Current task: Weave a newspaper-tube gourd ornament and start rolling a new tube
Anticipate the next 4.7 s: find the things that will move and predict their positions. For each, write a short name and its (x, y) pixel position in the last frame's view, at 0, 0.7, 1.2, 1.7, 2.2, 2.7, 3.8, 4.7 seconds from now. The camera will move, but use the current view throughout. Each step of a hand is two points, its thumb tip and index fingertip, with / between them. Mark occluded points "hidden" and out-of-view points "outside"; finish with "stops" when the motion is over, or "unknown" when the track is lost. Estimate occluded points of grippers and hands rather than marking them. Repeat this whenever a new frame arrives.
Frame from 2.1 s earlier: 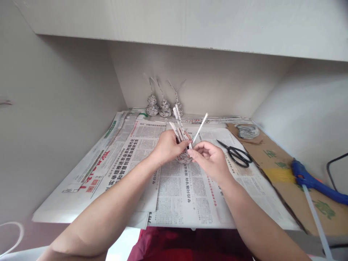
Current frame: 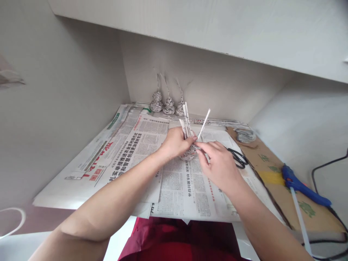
left hand: (195, 138)/(196, 141) (195, 139)/(196, 141) (195, 138)/(198, 140) (195, 138)/(194, 143) (197, 138)/(192, 144) (198, 138)/(195, 143) (201, 138)/(195, 146) (201, 137)/(190, 147)
right hand: (201, 151)/(193, 147) (201, 144)/(203, 137) (202, 154)/(194, 152) (201, 151)/(196, 145) (201, 153)/(195, 152) (203, 152)/(195, 151) (202, 149)/(198, 149) (202, 149)/(197, 147)

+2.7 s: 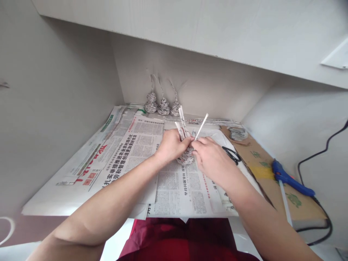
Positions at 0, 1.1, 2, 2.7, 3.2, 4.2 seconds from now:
right hand: (197, 151)/(189, 150) (197, 148)/(193, 148) (196, 148)/(191, 147) (199, 151)/(195, 153) (194, 146)/(196, 150) (189, 151)/(187, 147)

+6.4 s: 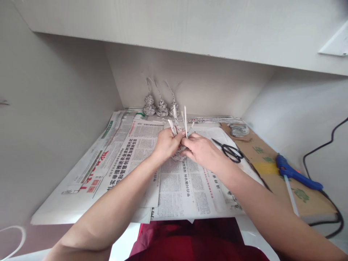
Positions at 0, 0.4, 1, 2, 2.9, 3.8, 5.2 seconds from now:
partly woven newspaper-tube gourd with loose ends: (179, 151) (178, 147) (181, 148) (183, 150) (184, 149) (184, 151) (193, 161)
left hand: (184, 131)/(182, 141) (182, 128)/(179, 136) (183, 129)/(179, 136) (184, 137)/(185, 138) (185, 141)/(187, 140) (186, 140)/(186, 137) (190, 146)/(192, 145)
right hand: (182, 153)/(183, 149) (192, 138)/(189, 137) (189, 139)/(188, 129) (189, 143)/(190, 146) (192, 141)/(191, 143) stops

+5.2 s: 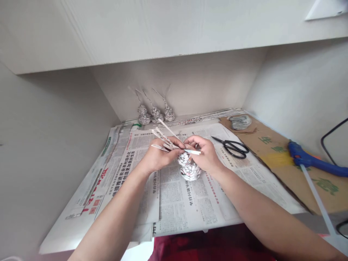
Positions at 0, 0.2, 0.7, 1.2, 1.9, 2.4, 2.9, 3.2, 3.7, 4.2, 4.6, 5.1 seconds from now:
partly woven newspaper-tube gourd with loose ends: (189, 166) (189, 166) (186, 166) (183, 166) (185, 165) (184, 165) (181, 154) (181, 156) (183, 157) (183, 157) (186, 144) (186, 139)
left hand: (183, 151)/(184, 149) (182, 152)/(185, 151) (180, 148)/(180, 147) (180, 149)/(179, 146) (184, 149)/(180, 148) (183, 146)/(180, 146) (177, 139)/(176, 142) (177, 141)/(178, 142) (180, 142)/(181, 145) (180, 143)/(181, 146) (183, 146)/(185, 146) (182, 147)/(186, 146)
right hand: (184, 146)/(184, 146) (184, 147)/(183, 147) (184, 152)/(177, 144) (182, 152)/(182, 151) (187, 151)/(187, 151) (189, 151)/(185, 152) (188, 145)/(193, 149) (184, 145)/(185, 146) (184, 146)/(183, 141) (186, 143)/(187, 142) (190, 137)/(191, 140) (189, 142)/(190, 144)

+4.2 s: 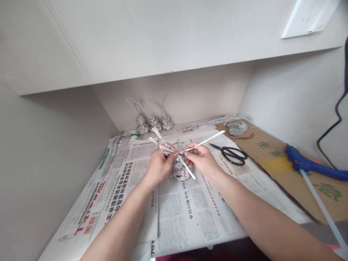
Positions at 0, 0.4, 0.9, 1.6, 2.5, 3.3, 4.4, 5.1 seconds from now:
partly woven newspaper-tube gourd with loose ends: (181, 167) (183, 154) (182, 149) (182, 157) (183, 166) stops
left hand: (177, 153)/(178, 156) (180, 156)/(182, 156) (179, 157)/(182, 156) (179, 153)/(180, 153) (180, 151)/(178, 149) (183, 156)/(183, 152) stops
right hand: (183, 152)/(184, 151) (186, 146)/(188, 149) (185, 151)/(187, 153) (185, 156)/(182, 155) (186, 156)/(182, 154) (186, 154)/(184, 155) (187, 157)/(184, 159) (184, 155)/(184, 157)

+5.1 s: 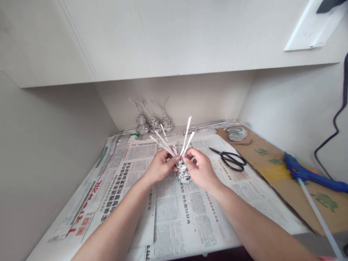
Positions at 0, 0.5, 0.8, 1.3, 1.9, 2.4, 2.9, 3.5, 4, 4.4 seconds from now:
left hand: (182, 156)/(180, 156) (182, 159)/(179, 159) (183, 162)/(181, 161) (184, 162)/(181, 154) (186, 167)/(185, 160) (186, 165)/(183, 162) (185, 162)/(183, 162) (176, 154)/(172, 156) (182, 156)/(175, 155) (178, 156)/(172, 157)
right hand: (185, 157)/(184, 159) (181, 158)/(183, 156) (182, 158)/(185, 158) (182, 159)/(183, 158) (180, 162)/(188, 159) (191, 164)/(196, 168) (189, 156)/(190, 160) (182, 162)/(177, 153) (184, 153)/(189, 156) (185, 157)/(184, 142)

